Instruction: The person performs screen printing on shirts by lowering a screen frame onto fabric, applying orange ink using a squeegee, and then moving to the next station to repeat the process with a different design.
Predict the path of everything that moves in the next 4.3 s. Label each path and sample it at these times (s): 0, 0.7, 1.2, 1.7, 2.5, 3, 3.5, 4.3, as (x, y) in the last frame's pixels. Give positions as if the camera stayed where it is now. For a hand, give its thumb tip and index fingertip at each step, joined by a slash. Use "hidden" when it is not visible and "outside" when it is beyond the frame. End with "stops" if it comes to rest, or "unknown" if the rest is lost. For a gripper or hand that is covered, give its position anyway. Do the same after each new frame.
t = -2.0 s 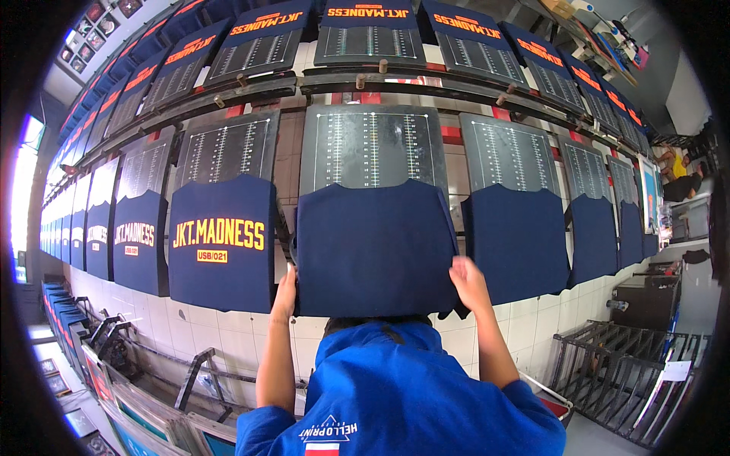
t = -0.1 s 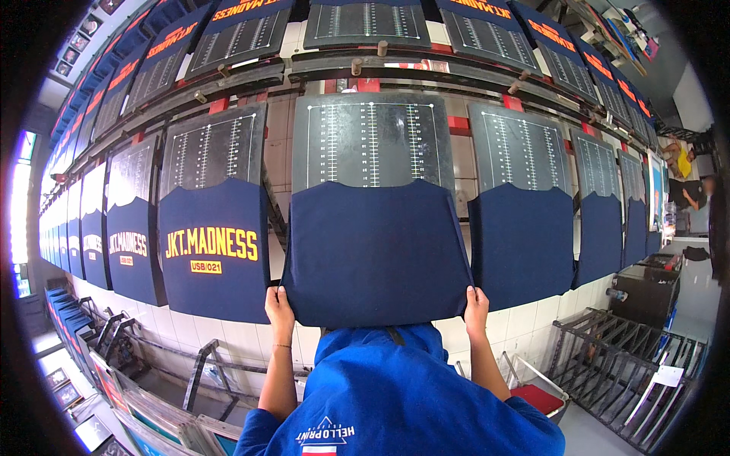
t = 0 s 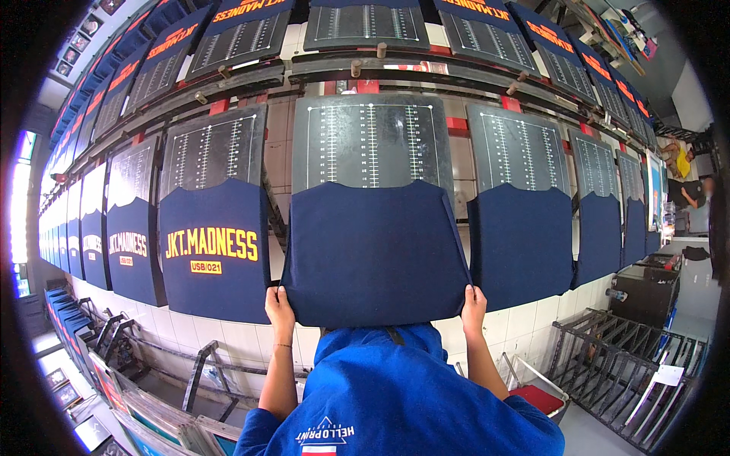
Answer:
navy printed T-shirt: (376, 254) (375, 254) (373, 254) (373, 256) (378, 260) (377, 259) (327, 270) (327, 270)
navy printed T-shirt: (214, 250) (214, 250) (214, 250) (214, 250) (214, 250) (214, 250) (214, 250) (159, 270)
left hand: (280, 288)/(282, 294) (289, 233)/(302, 236) (282, 224)/(290, 225) (292, 232)/(284, 225) (286, 308)/(295, 304) (263, 327)/(268, 328) (162, 283)/(170, 281) (166, 328)/(160, 295)
right hand: (470, 285)/(466, 294) (457, 211)/(461, 210) (456, 203)/(461, 205) (418, 218)/(434, 201) (353, 228)/(369, 194) (324, 235)/(339, 199) (402, 222)/(422, 214) (155, 298)/(161, 306)

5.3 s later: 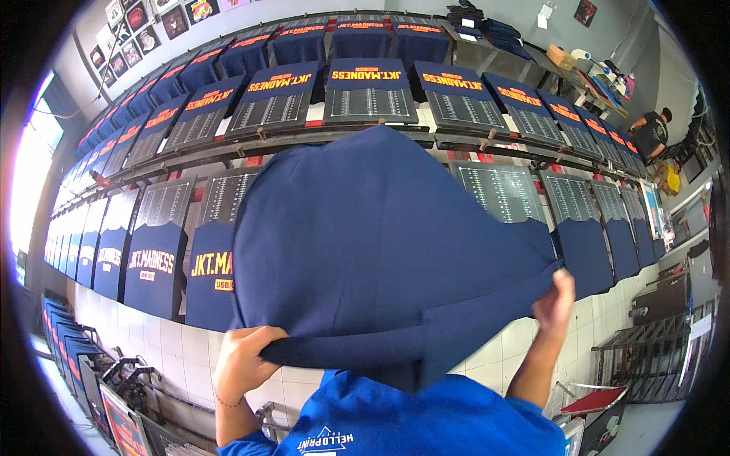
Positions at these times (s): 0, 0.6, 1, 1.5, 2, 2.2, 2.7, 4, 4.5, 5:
navy printed T-shirt: (376, 256) (374, 257) (379, 271) (378, 278) (380, 291) (383, 291) (378, 287) stops
left hand: (284, 355)/(282, 337) (303, 289)/(304, 284) (304, 333)/(313, 333) (295, 338)/(301, 333) (289, 344)/(292, 340) (298, 342)/(302, 339) (309, 247)/(314, 254) (313, 237)/(306, 241) (309, 238)/(302, 235) (296, 340)/(292, 334)
right hand: (558, 272)/(548, 263) (453, 296)/(449, 297) (459, 329)/(451, 329) (448, 323)/(440, 320) (455, 327)/(451, 323) (463, 330)/(458, 326) (439, 247)/(437, 251) (443, 234)/(448, 233) (356, 262)/(372, 238) (422, 247)/(444, 231)

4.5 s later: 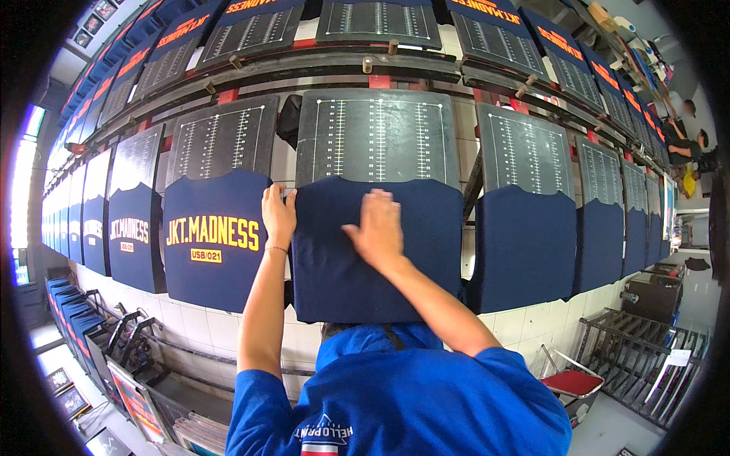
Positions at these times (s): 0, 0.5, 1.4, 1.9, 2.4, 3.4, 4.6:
navy printed T-shirt: (214, 241) (214, 241) (214, 241) (214, 241) (216, 240) (152, 237) (235, 220)
left hand: (296, 191)/(286, 187) (281, 316)/(277, 308) (154, 263)/(156, 257) (172, 263)/(190, 257) (162, 304)/(164, 292) (51, 285)/(46, 284) (171, 318)/(173, 309)
right hand: (352, 226)/(374, 196) (435, 212)/(464, 195) (336, 233)/(362, 218) (179, 317)/(190, 309) (159, 297)/(171, 300) (49, 216)/(74, 167) (312, 271)/(314, 258)

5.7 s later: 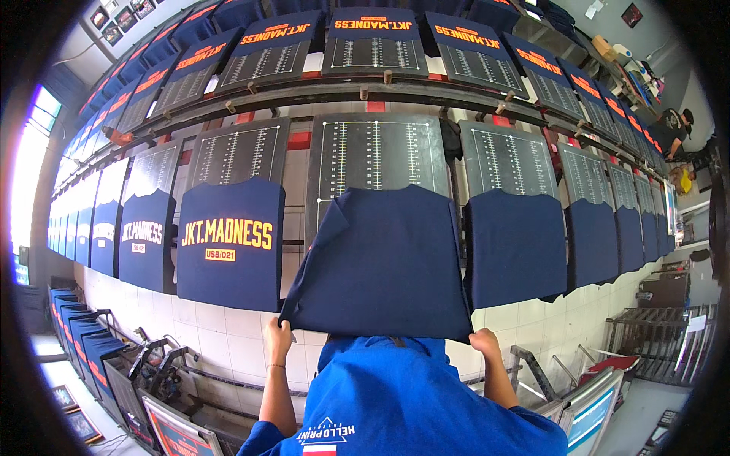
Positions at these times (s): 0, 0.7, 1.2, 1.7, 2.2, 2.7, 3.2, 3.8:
navy printed T-shirt: (382, 262) (381, 254) (379, 252) (377, 252) (380, 253) (380, 252) (372, 248) (373, 252)
left hand: (284, 322)/(283, 326) (316, 213)/(309, 214) (296, 197)/(290, 201) (297, 233)/(299, 237) (292, 291)/(291, 302) (292, 291)/(291, 297) (328, 234)/(319, 214) (249, 311)/(245, 304)
right hand: (471, 336)/(475, 340) (454, 205)/(451, 210) (459, 203)/(460, 205) (456, 226)/(455, 230) (473, 281)/(473, 289) (473, 283)/(475, 290) (392, 234)/(412, 211) (416, 210)/(436, 193)

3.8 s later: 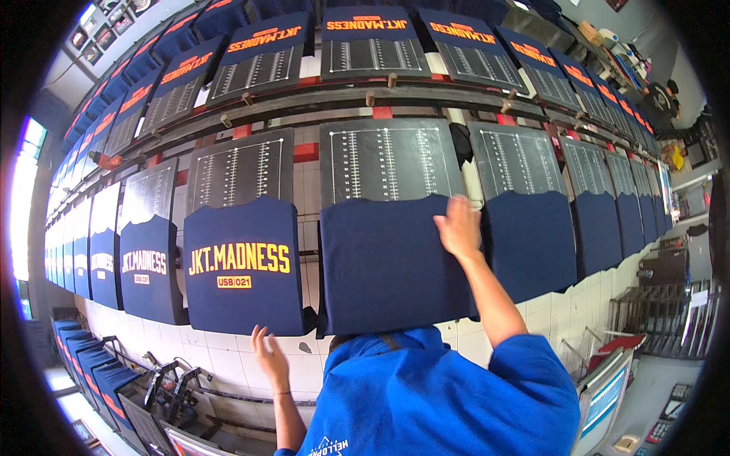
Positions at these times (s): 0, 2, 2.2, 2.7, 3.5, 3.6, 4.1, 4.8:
navy printed T-shirt: (242, 264) (93, 213) (161, 242) (245, 268) (250, 275) (244, 276) stops
left hand: (271, 336)/(266, 329) (64, 271)/(58, 255) (128, 302)/(126, 288) (196, 321)/(197, 309) (193, 313)/(186, 304) (196, 280)/(189, 266) (191, 230)/(191, 231) (186, 231)/(186, 231)
right hand: (433, 218)/(452, 200) outside (268, 197)/(282, 187) (340, 324)/(337, 313) (326, 307)/(330, 305) (325, 256)/(321, 261) (310, 225)/(313, 226) (301, 219)/(313, 217)

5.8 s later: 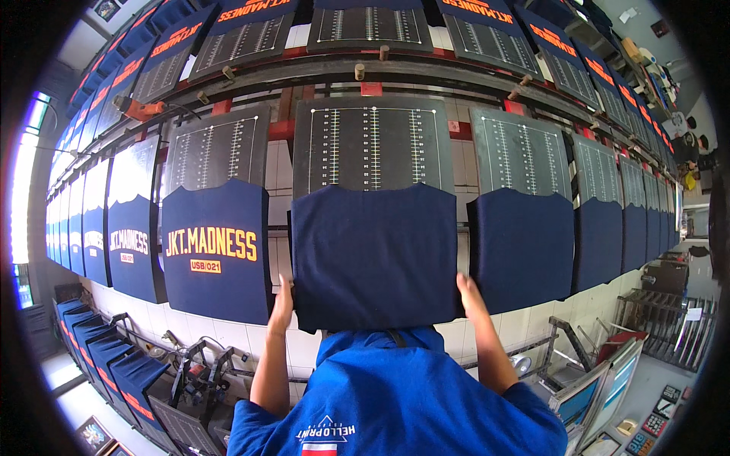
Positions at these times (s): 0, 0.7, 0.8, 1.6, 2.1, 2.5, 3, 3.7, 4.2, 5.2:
navy printed T-shirt: (374, 258) (375, 259) (375, 258) (366, 266) (313, 287) stops
navy printed T-shirt: (214, 251) (214, 251) (214, 251) (214, 251) (214, 251) (218, 252) (175, 261) (146, 244) (223, 243) (230, 256)
left hand: (286, 278)/(291, 279) (282, 299)/(280, 307) (284, 298)/(281, 303) (272, 358)/(271, 356) (167, 292)/(169, 287) (179, 286)/(202, 290) (202, 301)/(204, 291) (119, 300)/(116, 291) (173, 281)/(178, 271) (174, 236)/(194, 239)
right hand: (457, 273)/(455, 267) (465, 305)/(469, 311) (466, 303)/(474, 303) (395, 224)/(415, 195) (245, 258)/(259, 223) (179, 335)/(187, 328) (108, 207)/(112, 209) (201, 243)/(227, 218) (305, 304)/(306, 295) (279, 234)/(290, 231)

